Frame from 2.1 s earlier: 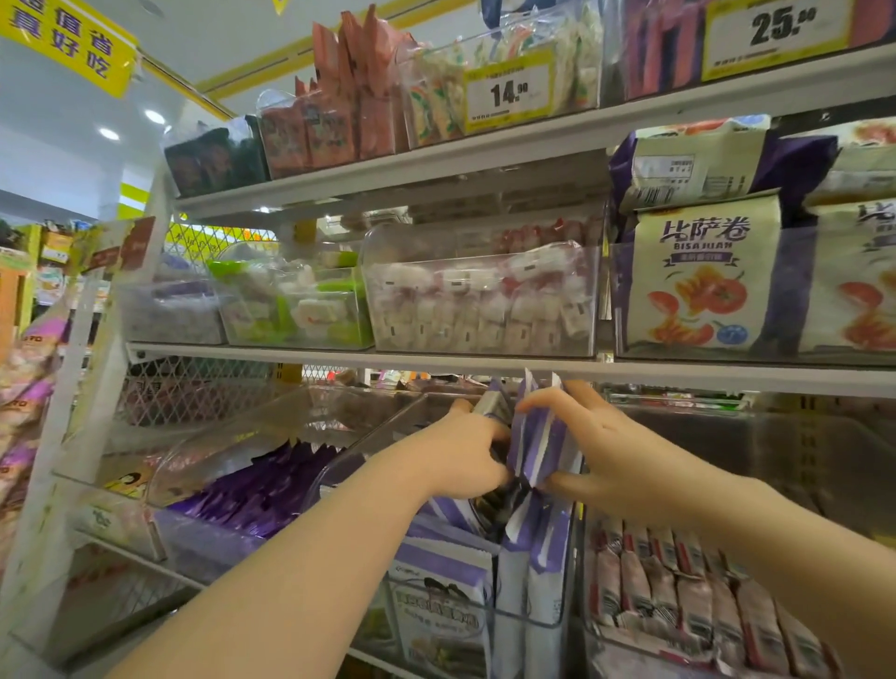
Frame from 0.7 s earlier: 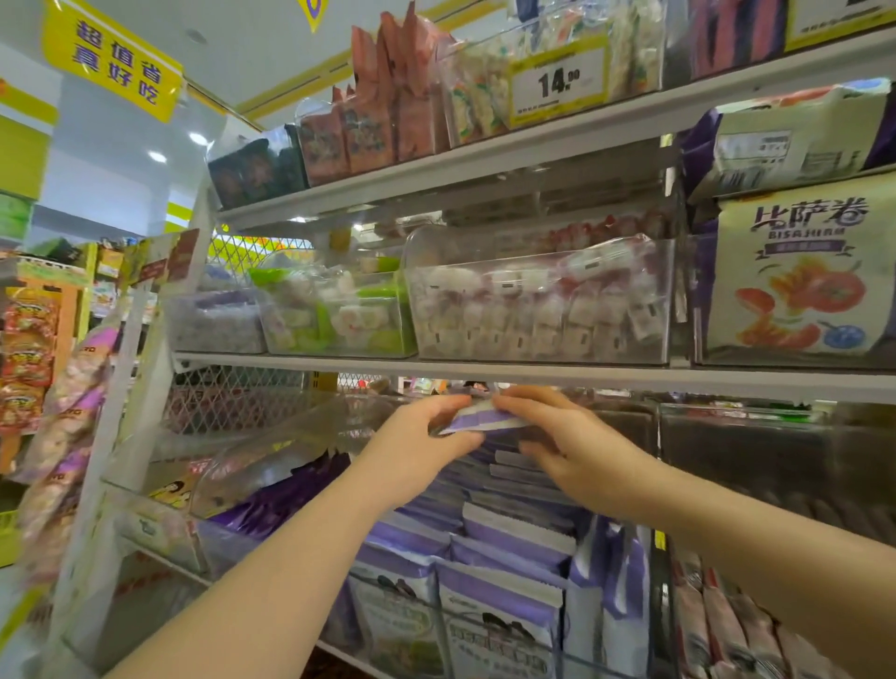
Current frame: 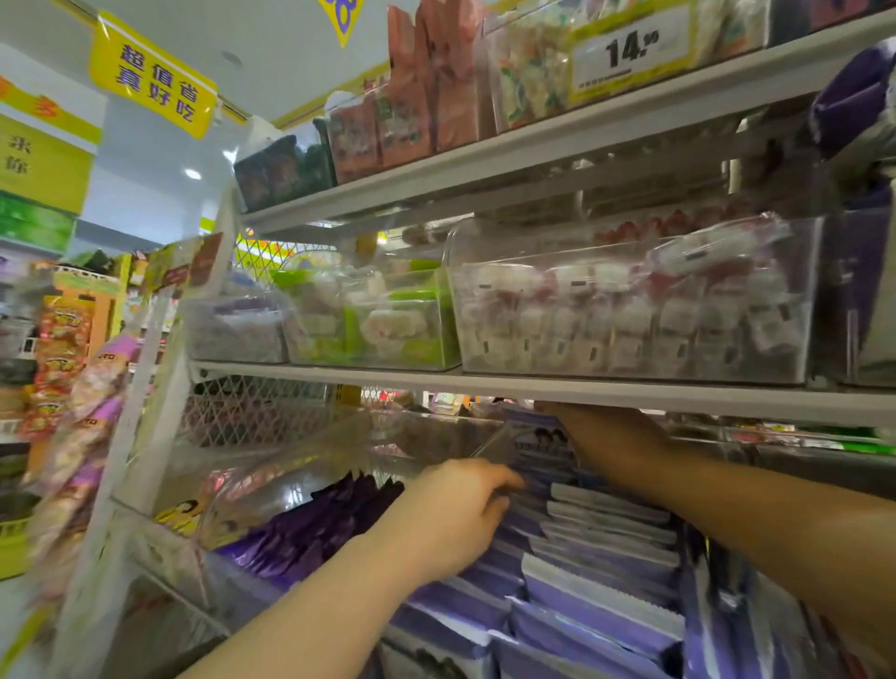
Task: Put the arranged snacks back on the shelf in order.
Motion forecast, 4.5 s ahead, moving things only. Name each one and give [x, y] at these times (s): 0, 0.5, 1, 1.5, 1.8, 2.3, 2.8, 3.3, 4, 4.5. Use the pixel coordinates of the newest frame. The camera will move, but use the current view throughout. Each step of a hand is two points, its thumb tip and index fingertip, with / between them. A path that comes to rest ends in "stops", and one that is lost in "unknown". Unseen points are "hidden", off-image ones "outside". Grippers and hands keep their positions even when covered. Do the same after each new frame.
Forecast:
purple and white seaweed roll packet: [539, 438] [525, 454] [524, 450] hidden hidden hidden hidden hidden hidden hidden
left hand: [505, 490]/[527, 474] [483, 496]/[500, 496] [463, 513]/[485, 518] [447, 559]/[471, 519] outside/[479, 584] outside unknown
right hand: [530, 447]/[548, 454] [536, 457]/[514, 422] [539, 445]/[527, 432] [516, 649]/[508, 528] [529, 622]/[516, 537] outside unknown

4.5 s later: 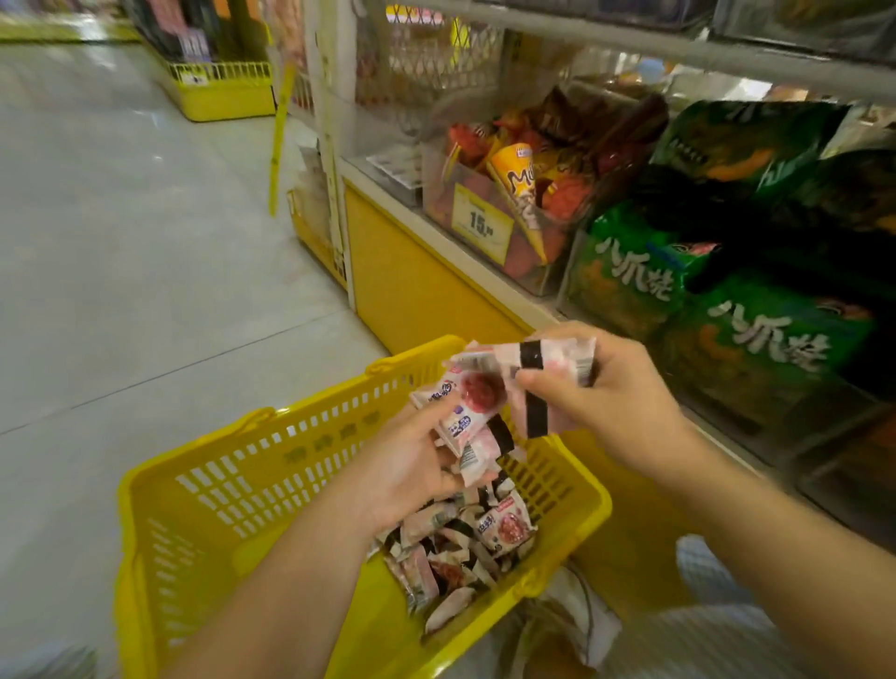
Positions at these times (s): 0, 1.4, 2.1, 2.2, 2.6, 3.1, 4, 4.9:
bunch of pink cookie packets: [546, 384] [515, 360] [523, 395] [530, 393] [525, 399] [534, 460] outside outside
bunch of pink cookie packets: [463, 406] [442, 384] [454, 388] [460, 390] [463, 382] [487, 430] [675, 156] hidden
left hand: [460, 395]/[478, 394] [455, 373]/[455, 362] [474, 369]/[464, 350] [484, 382]/[470, 348] [487, 374]/[475, 351] [499, 453]/[516, 407] [684, 148]/[744, 83] unknown
right hand: [517, 374]/[521, 356] [532, 360]/[517, 358] [501, 393]/[497, 367] [510, 384]/[507, 370] [504, 388]/[488, 402] [525, 488]/[499, 410] outside unknown

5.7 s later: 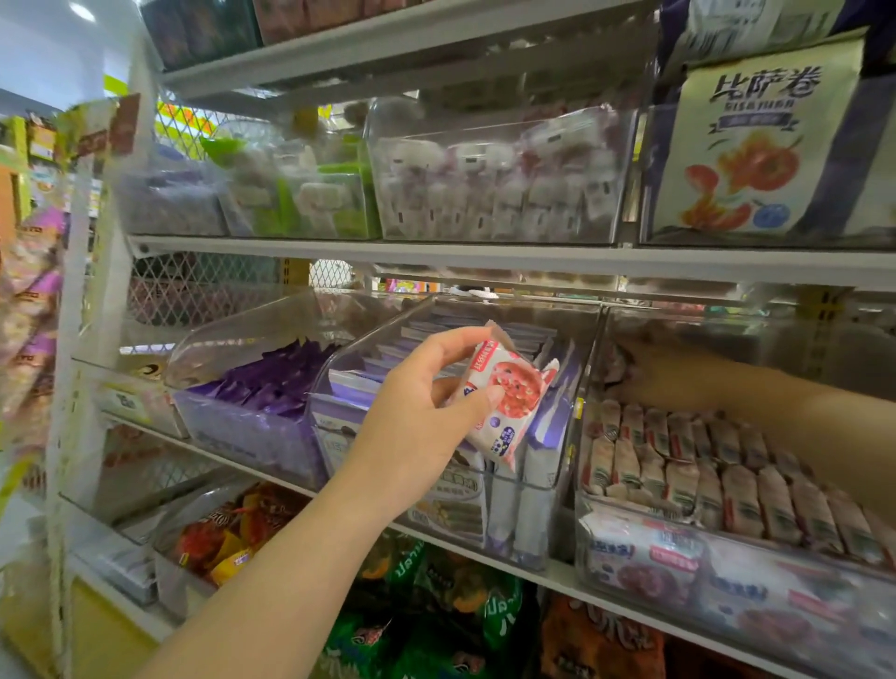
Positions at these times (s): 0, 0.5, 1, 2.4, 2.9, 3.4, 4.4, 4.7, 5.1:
bunch of pink cookie packets: [613, 364] [653, 372] [718, 386] [648, 372] [629, 376] [630, 365] hidden hidden hidden
bunch of pink cookie packets: [507, 396] [635, 408] [775, 370] [672, 369] [657, 369] [648, 369] hidden hidden hidden
left hand: [498, 386]/[503, 331] [645, 389]/[645, 343] [671, 384]/[692, 361] [633, 366]/[638, 347] [615, 364]/[629, 359] [629, 349]/[646, 334] outside outside outside
right hand: [599, 394]/[599, 336] [656, 394]/[606, 351] [755, 356]/[759, 349] [653, 388]/[651, 345] [649, 386]/[639, 334] [624, 393]/[625, 338] outside outside outside

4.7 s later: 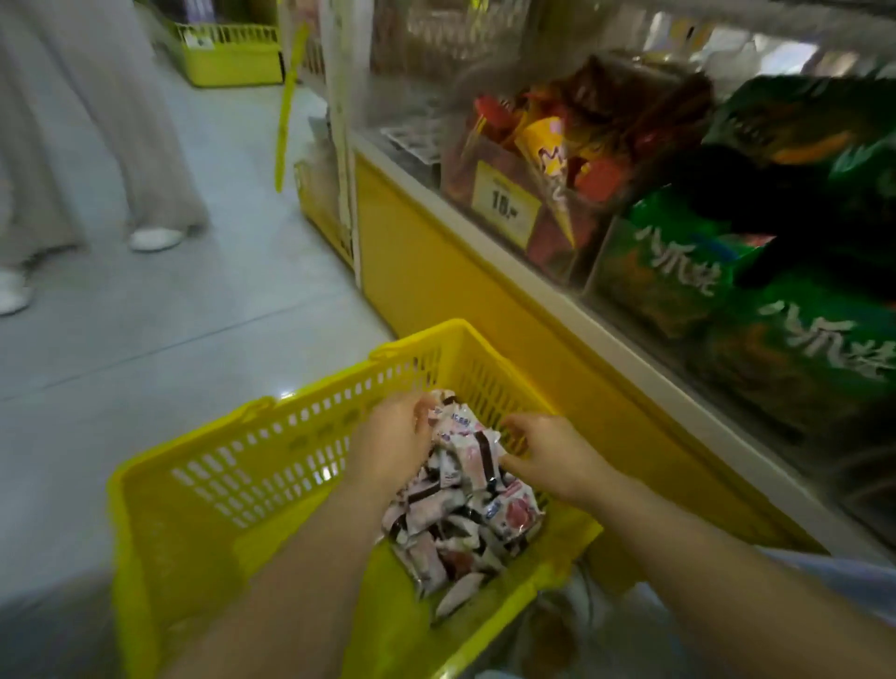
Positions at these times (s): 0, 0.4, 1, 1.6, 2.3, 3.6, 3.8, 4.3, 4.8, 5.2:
bunch of pink cookie packets: [479, 456] [464, 442] [475, 431] [467, 436] [477, 415] [449, 452] [467, 419] [512, 426] [520, 434] [529, 446]
bunch of pink cookie packets: hidden hidden hidden hidden hidden hidden hidden [462, 458] [462, 458] [481, 476]
left hand: [426, 410]/[435, 399] [429, 441]/[428, 407] [420, 453]/[410, 431] [464, 408]/[460, 407] [447, 410]/[449, 413] [447, 430]/[449, 429] [436, 412]/[436, 408] [393, 478]/[416, 442] [410, 457]/[412, 439] [481, 483]/[470, 470]
right hand: [495, 451]/[496, 421] [467, 452]/[467, 402] [457, 438]/[472, 428] [462, 385]/[458, 401] [478, 400]/[459, 410] [446, 483]/[429, 443] [459, 453]/[462, 424] [515, 453]/[498, 411] [527, 461]/[512, 426] [541, 473]/[533, 447]

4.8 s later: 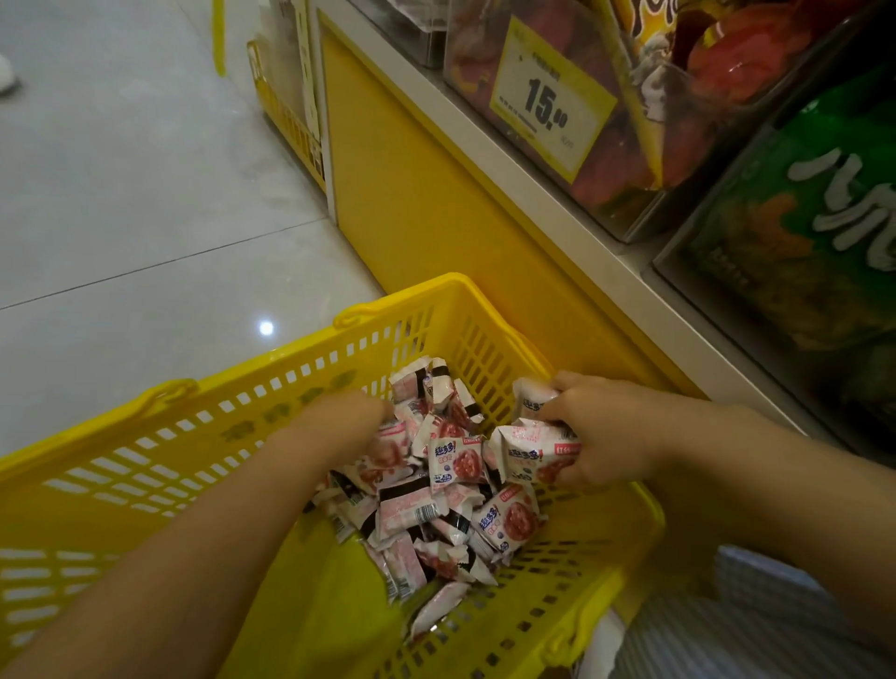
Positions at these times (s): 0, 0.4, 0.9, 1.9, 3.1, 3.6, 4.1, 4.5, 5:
bunch of pink cookie packets: [533, 438] [544, 453] [520, 376] [548, 360] hidden hidden hidden hidden hidden
bunch of pink cookie packets: [456, 461] [477, 478] [498, 509] [519, 469] hidden hidden hidden hidden hidden
left hand: [388, 445]/[392, 419] [475, 479]/[462, 459] [503, 520]/[491, 496] [550, 473]/[543, 436] unknown
right hand: [542, 479]/[522, 424] [559, 495]/[547, 452] [512, 423]/[516, 382] [540, 409]/[563, 405] unknown

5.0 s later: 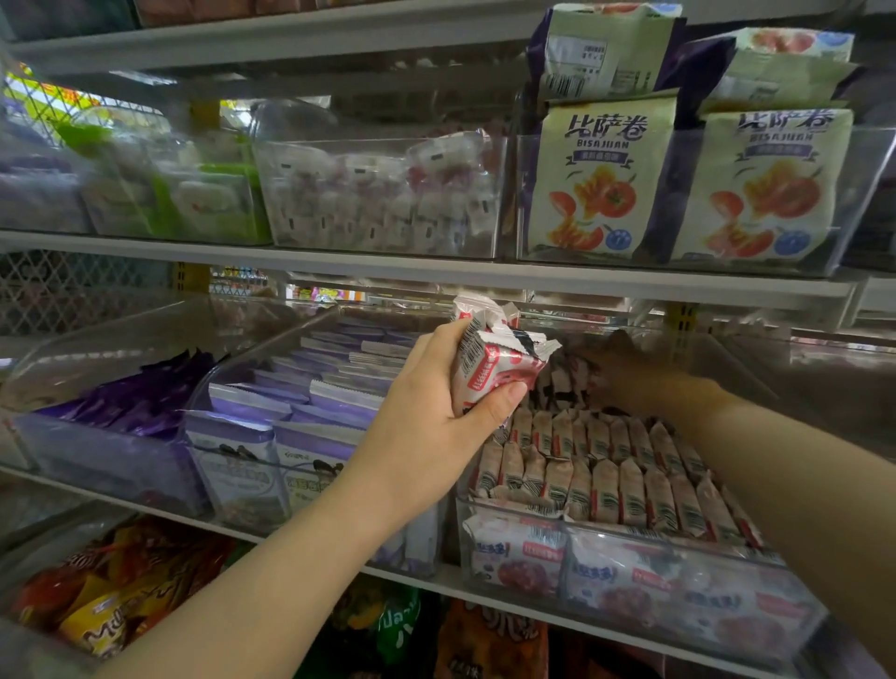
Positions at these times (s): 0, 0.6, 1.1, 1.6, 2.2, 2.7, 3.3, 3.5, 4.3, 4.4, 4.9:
bunch of pink cookie packets: [500, 360] [604, 461] [581, 465] [639, 417] [643, 376] [634, 378] [645, 382] [641, 380] hidden hidden hidden
left hand: [525, 382]/[503, 323] [628, 503]/[609, 369] [580, 509]/[572, 415] [546, 435]/[532, 390] [519, 441]/[526, 420] [508, 447]/[518, 430] [503, 447]/[518, 426] [498, 449]/[513, 429] [332, 542]/[357, 510] [245, 628]/[278, 587] outside
right hand: [584, 391]/[563, 344] [624, 502]/[578, 363] [578, 514]/[545, 437] [636, 435]/[618, 362] [626, 398]/[622, 361] [625, 390]/[615, 352] [640, 404]/[645, 367] [656, 423]/[633, 370] [447, 503]/[430, 484] [349, 616]/[334, 592] outside

